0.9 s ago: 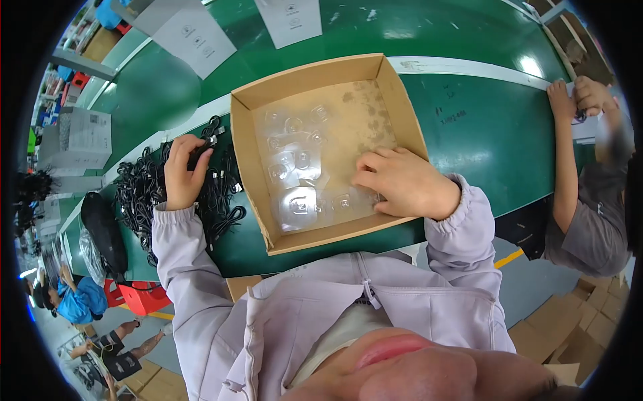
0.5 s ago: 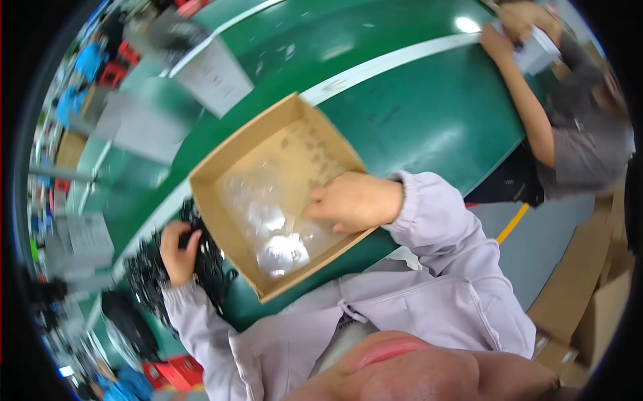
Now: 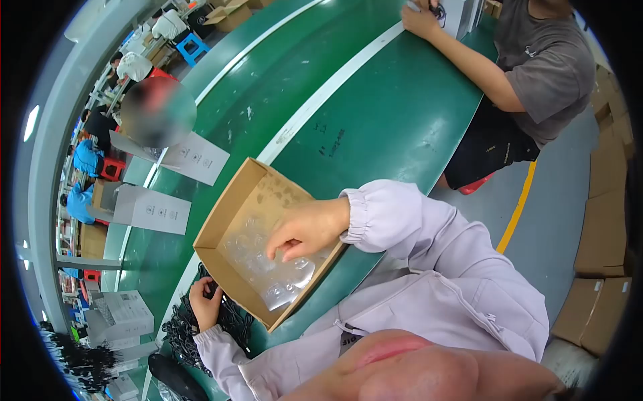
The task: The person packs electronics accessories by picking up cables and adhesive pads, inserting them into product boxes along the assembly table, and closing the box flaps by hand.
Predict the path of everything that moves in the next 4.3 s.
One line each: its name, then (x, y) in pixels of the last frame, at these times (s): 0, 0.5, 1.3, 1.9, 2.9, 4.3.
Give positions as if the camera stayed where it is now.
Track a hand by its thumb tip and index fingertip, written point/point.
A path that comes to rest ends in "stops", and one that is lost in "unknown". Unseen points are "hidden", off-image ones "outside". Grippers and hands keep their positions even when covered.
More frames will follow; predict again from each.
coiled black cable: (209, 288) (199, 296) (185, 228) (96, 180) hidden hidden
clear square adhesive pad: hidden (270, 213) (241, 221) (257, 201) hidden hidden
left hand: (216, 289)/(209, 284) (204, 297)/(199, 298) (183, 230)/(177, 217) (97, 182)/(87, 178) (135, 178)/(137, 169) (140, 175)/(141, 169)
right hand: (290, 260)/(276, 254) (266, 193)/(266, 190) (253, 210)/(248, 200) (261, 190)/(263, 186) (261, 205)/(263, 203) (262, 205)/(266, 205)

